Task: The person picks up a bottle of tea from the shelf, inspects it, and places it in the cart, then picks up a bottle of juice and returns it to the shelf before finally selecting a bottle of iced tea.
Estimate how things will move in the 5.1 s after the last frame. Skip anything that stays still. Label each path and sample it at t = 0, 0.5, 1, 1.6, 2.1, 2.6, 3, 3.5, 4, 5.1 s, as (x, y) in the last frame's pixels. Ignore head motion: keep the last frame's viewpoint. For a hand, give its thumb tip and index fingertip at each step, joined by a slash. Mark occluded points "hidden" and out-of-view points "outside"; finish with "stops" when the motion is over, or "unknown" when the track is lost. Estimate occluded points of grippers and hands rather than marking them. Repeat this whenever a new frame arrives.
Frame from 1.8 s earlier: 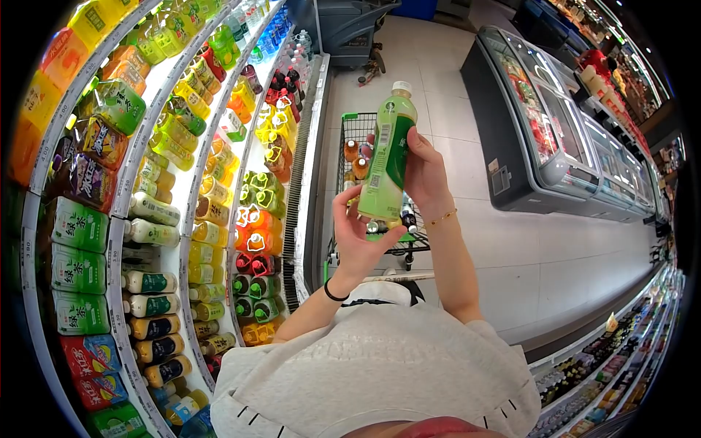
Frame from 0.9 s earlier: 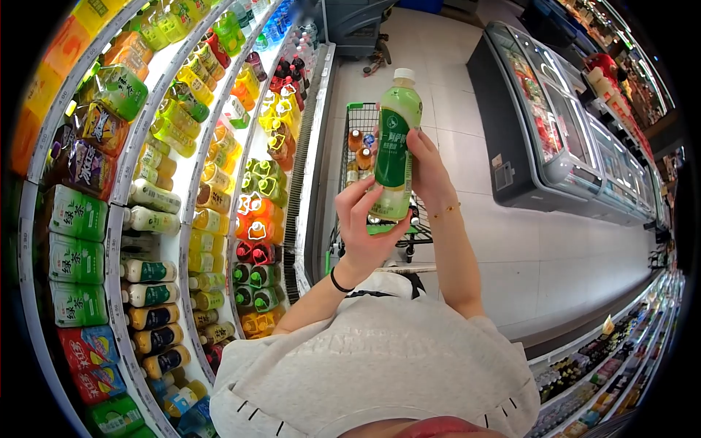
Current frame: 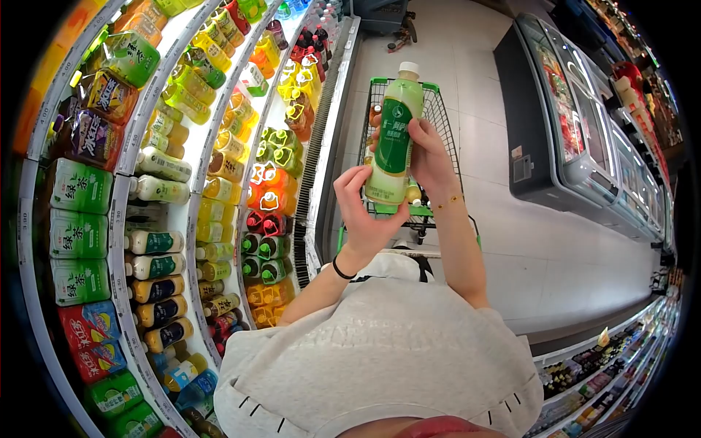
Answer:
green milk tea bottle with white cap: (395, 137) (353, 157) (399, 154) (411, 112) (406, 106) stops
left hand: (401, 198)/(370, 169) (355, 192)/(335, 169) (391, 169)/(388, 151) (406, 122)/(404, 112) (405, 114)/(402, 103) (404, 115)/(398, 106) (403, 117)/(397, 109) (402, 131)/(401, 132) (386, 204)/(384, 210) (398, 146)/(400, 150)
right hand: (416, 118)/(386, 109) (345, 166)/(359, 141) (393, 159)/(400, 142) (410, 115)/(412, 103) (405, 109)/(408, 98) (403, 112)/(408, 100) (402, 115)/(408, 101) (420, 126)/(421, 122) (420, 194)/(420, 194) (419, 147)/(422, 142)

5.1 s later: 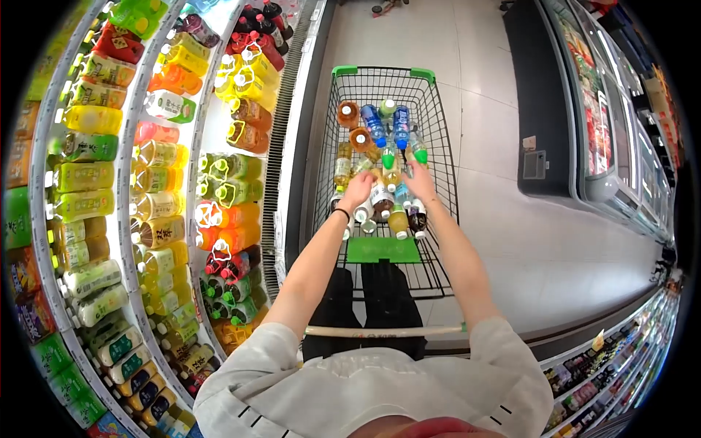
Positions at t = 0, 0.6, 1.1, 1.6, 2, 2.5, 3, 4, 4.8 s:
green milk tea bottle with white cap: (387, 108) (387, 107) (397, 104) (316, 187) (197, 323) (124, 363) (102, 347) (99, 336) (100, 323)
left hand: (370, 175)/(375, 178) (379, 106)/(380, 103) (384, 109)/(386, 100) (324, 213)/(304, 187) (221, 331)/(195, 323) (141, 358)/(127, 362) (125, 346)/(111, 348) (123, 331)/(110, 332) (125, 319)/(111, 316)
right hand: (402, 174)/(407, 164) (387, 117)/(391, 96) (392, 112)/(401, 96) (316, 205)/(319, 169) (207, 342)/(189, 313) (134, 378)/(112, 359) (110, 360)/(90, 343) (103, 338)/(85, 326) (104, 327)/(83, 311)

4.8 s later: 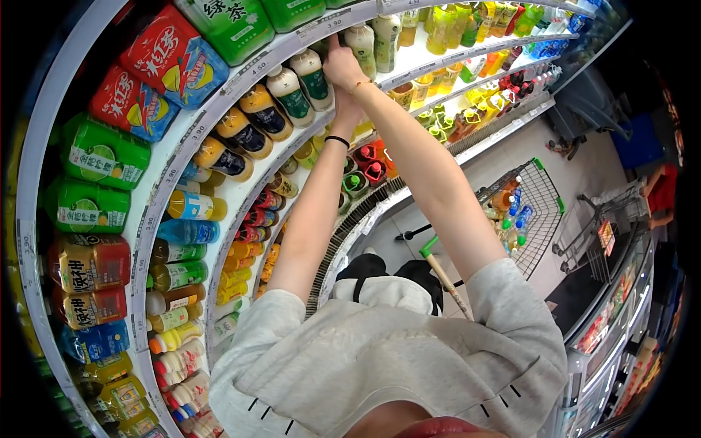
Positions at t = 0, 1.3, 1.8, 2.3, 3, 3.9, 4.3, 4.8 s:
wire shopping cart with green trim: (509, 222) (501, 228) (501, 224) (497, 218) (500, 210) stops
left hand: (374, 88)/(351, 67) (431, 272)/(431, 263) (426, 267)/(425, 257) (421, 263)/(420, 253) (432, 247)/(433, 235) (478, 192)/(474, 195) (479, 188)/(474, 189) (479, 198)/(486, 186)
right hand: (326, 58)/(334, 28) (459, 306)/(462, 305) (456, 302)/(457, 299) (452, 299)/(454, 296) (455, 277)/(459, 280) (467, 196)/(469, 200) (467, 200)/(469, 204) (485, 194)/(491, 191)

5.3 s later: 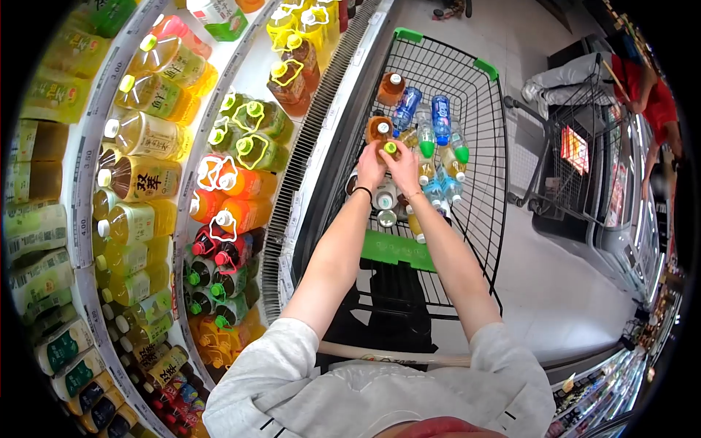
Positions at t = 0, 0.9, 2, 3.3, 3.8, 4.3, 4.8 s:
yellow tea bottle with lime cap: (389, 153) (319, 168) hidden hidden (29, 180) stops
wire shopping cart with green trim: (422, 159) (422, 159) (422, 159) (422, 159) (425, 168) (430, 166) (440, 163)
left hand: (386, 159)/(378, 142) (356, 162)/(335, 138) unknown
right hand: (382, 151)/(390, 142) (355, 185)/(365, 137) unknown

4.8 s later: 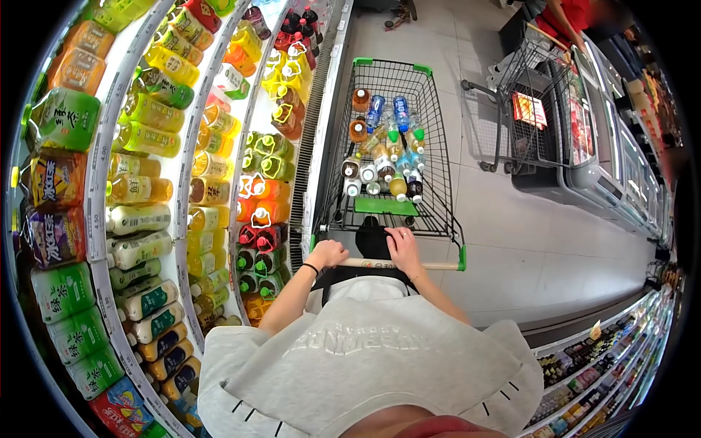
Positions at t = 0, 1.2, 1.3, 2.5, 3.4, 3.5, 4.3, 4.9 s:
yellow tea bottle with lime cap: (370, 143) (374, 139) (373, 139) (325, 159) (215, 208) (211, 208) (145, 159) (142, 157)
left hand: (346, 253)/(338, 256) (361, 156)/(356, 150) (361, 156)/(358, 152) (334, 179)/(321, 160) (237, 246)/(201, 234) (234, 243)/(198, 232) (178, 179)/(145, 186) (181, 172)/(145, 183)
right hand: (390, 237)/(389, 230) (379, 148)/(371, 139) (378, 147)/(370, 138) (322, 174)/(326, 150) (216, 220)/(208, 199) (210, 223)/(203, 198) (145, 184)/(136, 152) (143, 181)/(134, 153)

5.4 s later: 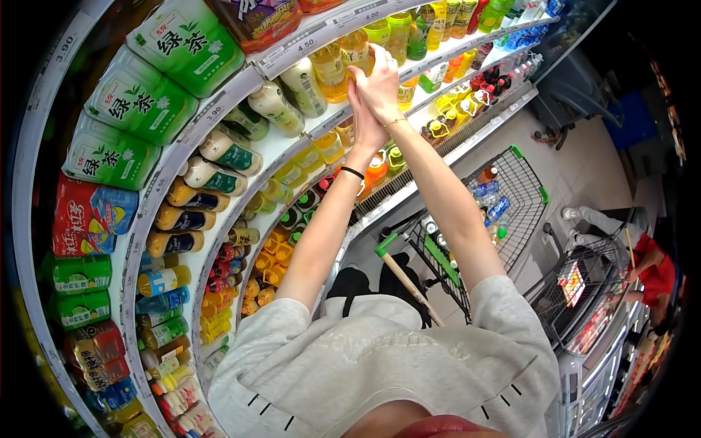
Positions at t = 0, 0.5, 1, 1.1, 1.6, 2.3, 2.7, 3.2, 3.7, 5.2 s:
wire shopping cart with green trim: (480, 221) (480, 221) (478, 223) (477, 223) (477, 220) (477, 221) (477, 222) (476, 222) (478, 220) (501, 198)
left hand: (398, 103)/(360, 71) (387, 123)/(371, 100) (406, 269)/(404, 261) (402, 275)/(397, 267) (403, 267)/(392, 266) (401, 266)/(391, 265) (403, 267)/(392, 265) (403, 267)/(393, 266) (409, 259)/(398, 257) (455, 214)/(446, 214)
right hand: (351, 67)/(372, 44) (366, 79)/(379, 67) (449, 275)/(452, 274) (450, 296)/(455, 295) (445, 316)/(440, 324) (446, 315)/(442, 323) (446, 316)/(441, 323) (447, 316)/(442, 323) (452, 309)/(447, 317) (494, 268)/(489, 279)

